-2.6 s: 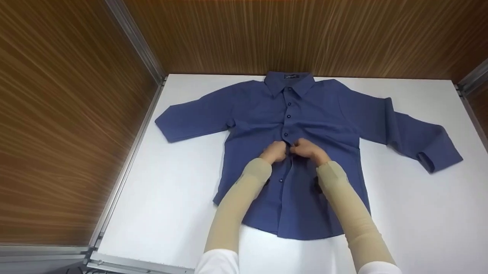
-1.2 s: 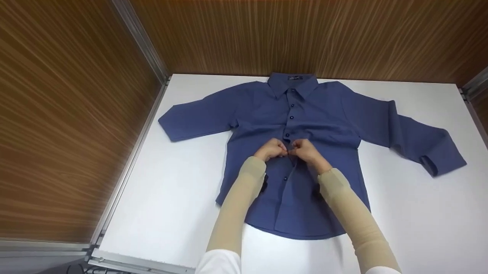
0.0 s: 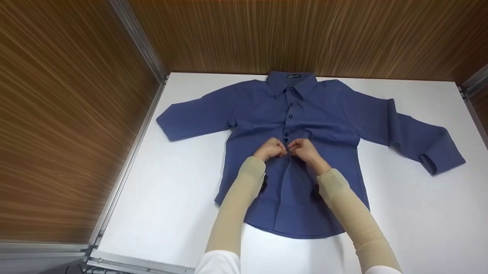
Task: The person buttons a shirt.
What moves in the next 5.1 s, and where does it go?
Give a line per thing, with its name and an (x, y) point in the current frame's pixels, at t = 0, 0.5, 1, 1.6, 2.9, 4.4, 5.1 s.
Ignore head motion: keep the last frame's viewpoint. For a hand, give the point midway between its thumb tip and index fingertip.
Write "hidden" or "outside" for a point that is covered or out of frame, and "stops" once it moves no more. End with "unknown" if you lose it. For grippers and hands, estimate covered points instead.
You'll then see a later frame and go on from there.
left hand: (289, 151) (289, 151) (291, 150) (287, 149) (287, 150) (282, 161) (287, 181)
right hand: (295, 148) (293, 150) (291, 151) (292, 152) (293, 152) (293, 159) (290, 177)

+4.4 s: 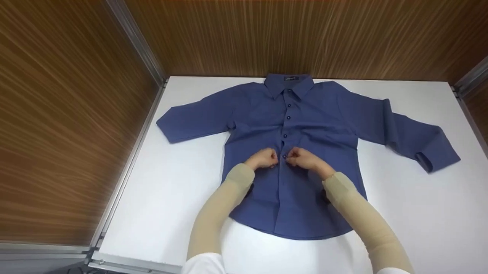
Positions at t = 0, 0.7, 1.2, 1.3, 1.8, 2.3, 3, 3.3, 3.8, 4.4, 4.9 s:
blue button-up shirt: (285, 137) (286, 135) (287, 127) stops
left hand: (281, 161) (286, 181) (289, 166) (290, 163) (291, 159) (290, 158) stops
right hand: (291, 159) (289, 177) (291, 163) (292, 161) (296, 159) (299, 159) (297, 158) stops

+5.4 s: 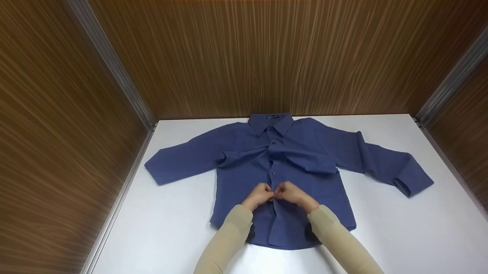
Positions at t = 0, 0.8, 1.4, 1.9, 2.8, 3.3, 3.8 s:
left hand: (275, 192) (274, 192) (274, 191) (274, 191) (278, 209) (262, 218) (219, 194)
right hand: (281, 194) (281, 195) (280, 195) (283, 194) (281, 192) (290, 198) unknown

